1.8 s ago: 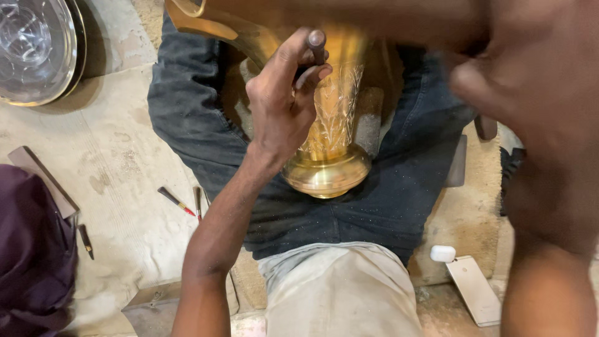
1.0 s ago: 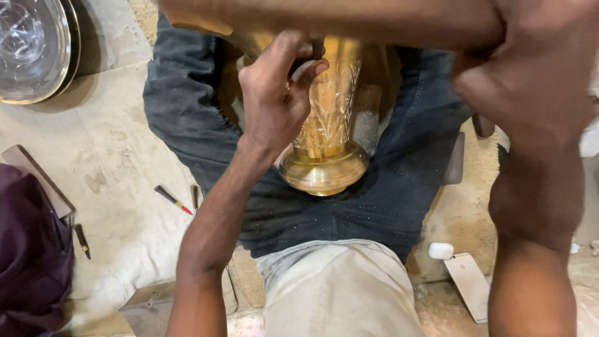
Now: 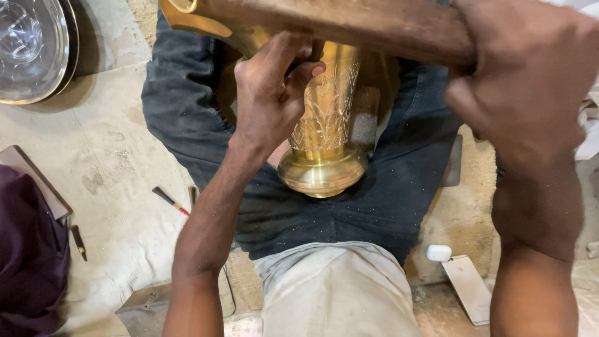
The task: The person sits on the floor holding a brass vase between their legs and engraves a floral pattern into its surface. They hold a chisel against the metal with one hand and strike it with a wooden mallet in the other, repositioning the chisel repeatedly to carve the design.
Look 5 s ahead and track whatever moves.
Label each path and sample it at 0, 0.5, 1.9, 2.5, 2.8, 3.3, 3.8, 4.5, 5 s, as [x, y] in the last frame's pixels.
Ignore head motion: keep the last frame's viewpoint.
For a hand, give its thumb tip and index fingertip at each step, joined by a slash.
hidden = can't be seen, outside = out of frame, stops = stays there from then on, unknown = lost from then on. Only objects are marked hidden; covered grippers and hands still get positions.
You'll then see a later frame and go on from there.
wooden mallet: [360, 25] [355, 23] [276, 28] [284, 32] [251, 6] [261, 3] [271, 5] [304, 15] [310, 14]
dark steel chisel: [314, 53] [309, 55] [284, 71] [281, 70] [277, 60] [278, 59] [280, 59] [286, 62] [287, 63]
left hand: [322, 59]/[310, 46] [321, 62]/[313, 26] [300, 70]/[264, 48] [299, 71]/[258, 43] [298, 68]/[268, 49] [298, 68]/[273, 52] [303, 71]/[270, 41] [299, 71]/[264, 36] [298, 72]/[278, 42]
right hand: [472, 62]/[463, 16] [471, 52]/[465, 15] [416, 36]/outside [424, 26]/outside [420, 43]/[419, 17] [417, 44]/[417, 13] [416, 31]/[436, 39] [427, 30]/[435, 17] [432, 28]/[441, 15]

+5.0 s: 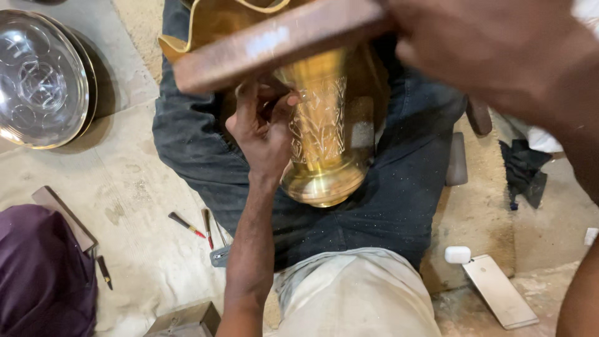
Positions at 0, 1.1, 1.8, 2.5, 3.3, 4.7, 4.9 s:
wooden mallet: [295, 42] [314, 21] [299, 45] [309, 60] [320, 46] outside outside
dark steel chisel: [279, 87] [280, 85] [285, 90] [288, 95] [291, 93] [243, 144] [252, 147]
engraved brass vase: [316, 86] [316, 86] [316, 86] [316, 86] [316, 86] [280, 96] [285, 98]
left hand: [291, 93]/[269, 70] [296, 97]/[271, 66] [295, 98]/[279, 71] [299, 103]/[287, 77] [298, 108]/[289, 87] [256, 145]/[233, 133] [267, 147]/[245, 134]
right hand: [406, 41]/[413, 28] [404, 52]/[396, 21] [404, 51]/[387, 10] [410, 50]/[395, 20] [410, 55]/[401, 34] [384, 36]/outside [379, 32]/outside

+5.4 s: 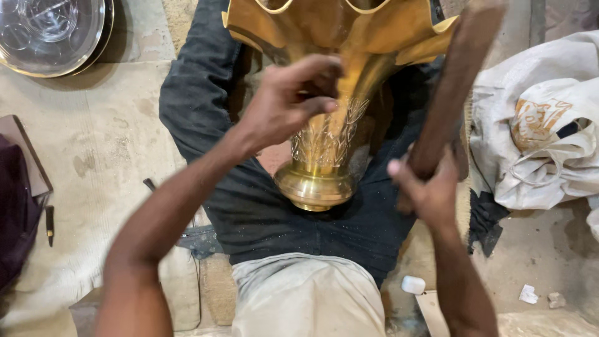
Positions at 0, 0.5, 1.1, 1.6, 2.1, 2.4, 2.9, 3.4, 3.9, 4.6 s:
wooden mallet: [447, 98] [419, 153] [444, 126] [430, 152] [458, 160] [435, 155] [415, 162] [413, 169] [437, 199] [444, 212]
dark steel chisel: [323, 86] [364, 104] [365, 116] [370, 109] [374, 111] [374, 113] [375, 115] [376, 120] [377, 122] [376, 126]
left hand: [333, 100]/[340, 71] [347, 108]/[376, 93] [347, 120]/[377, 101] [349, 120]/[386, 98] [348, 115]/[386, 98] [352, 117]/[392, 101] [353, 122]/[390, 106] [356, 118]/[388, 109] [357, 122]/[388, 115] [358, 124]/[384, 121]
right hand: [394, 162]/[414, 148] [402, 209]/[401, 203] [409, 197]/[425, 186] [400, 197]/[411, 185] [394, 209]/[408, 197] [404, 206]/[419, 189] [395, 214]/[404, 199] [389, 222]/[391, 215] [382, 228]/[391, 217] [372, 228]/[380, 231]

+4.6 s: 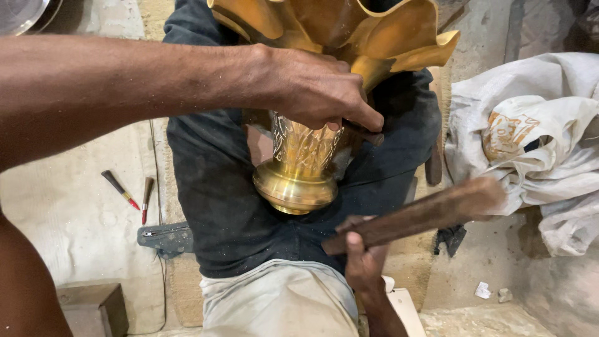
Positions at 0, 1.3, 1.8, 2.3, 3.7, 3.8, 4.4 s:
wooden mallet: [416, 217] [399, 194] [477, 154] [419, 144] [396, 158] [442, 182] [416, 152]
dark steel chisel: [360, 131] [372, 93] [353, 101] [355, 102] [355, 106] [360, 108] [361, 87]
left hand: [343, 128]/[369, 127] [347, 99]/[386, 97] [315, 100]/[363, 89] [318, 100]/[371, 91] [336, 101]/[380, 100] [335, 101]/[381, 101] [334, 91]/[373, 80]
right hand: [348, 231]/[354, 233] [362, 232]/[370, 218] [391, 209]/[408, 194] [390, 207]/[407, 188] [382, 215]/[393, 199] [378, 215]/[393, 200] [394, 199]/[419, 186]

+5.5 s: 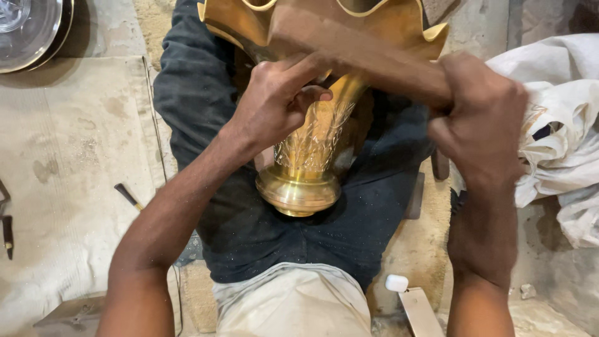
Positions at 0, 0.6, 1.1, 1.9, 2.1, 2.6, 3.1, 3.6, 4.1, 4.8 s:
wooden mallet: [379, 61] [434, 54] [379, 70] [372, 56] [453, 59] [485, 50] [374, 66] [381, 71] [402, 54] [486, 59]
dark steel chisel: [325, 80] [332, 79] [324, 85] [320, 82] [326, 76] [326, 78] [323, 82] [322, 87] [346, 81] [349, 79]
left hand: [320, 88]/[334, 61] [309, 88]/[337, 62] [311, 89]/[337, 62] [318, 88]/[330, 58] [318, 89]/[336, 59] [317, 92]/[332, 62] [308, 91]/[330, 63] [309, 95]/[327, 77] [321, 94]/[355, 58] [323, 92]/[356, 59]
right hand: [442, 82]/[444, 68] [442, 110]/[443, 80] [441, 103]/[444, 78] [430, 79]/[447, 69] [445, 80]/[448, 67] [439, 97]/[447, 90] [435, 96]/[437, 82] [442, 112]/[441, 91] [426, 92]/[454, 80] [448, 96]/[457, 85]

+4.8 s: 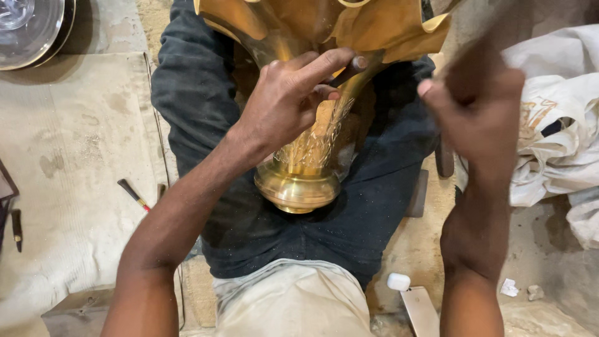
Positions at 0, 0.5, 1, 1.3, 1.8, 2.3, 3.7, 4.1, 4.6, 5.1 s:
wooden mallet: [487, 51] [514, 52] [391, 63] [411, 53] [389, 66] [481, 46] [442, 107] [409, 151] [448, 130] [399, 150]
dark steel chisel: [345, 73] [346, 73] [341, 78] [346, 75] [338, 81] [228, 116] [329, 104] [342, 114] stops
engraved brass vase: [326, 103] [326, 103] [326, 103] [326, 103] [326, 103] [314, 87] [308, 81] stops
left hand: [319, 86]/[351, 53] [320, 85]/[351, 54] [318, 87]/[352, 53] [319, 88]/[352, 55] [314, 89]/[349, 58] [257, 118]/[233, 97] [325, 116]/[341, 94] [323, 124]/[358, 104] [329, 127]/[352, 100] [324, 126]/[357, 102]
right hand: [448, 90]/[457, 78] [433, 89]/[451, 91] [445, 96]/[448, 90] [436, 100]/[451, 88] [441, 102]/[447, 87] [420, 80]/[448, 40] [394, 172]/[414, 150] [394, 209]/[395, 193] [396, 197]/[406, 185] [392, 196]/[404, 184]

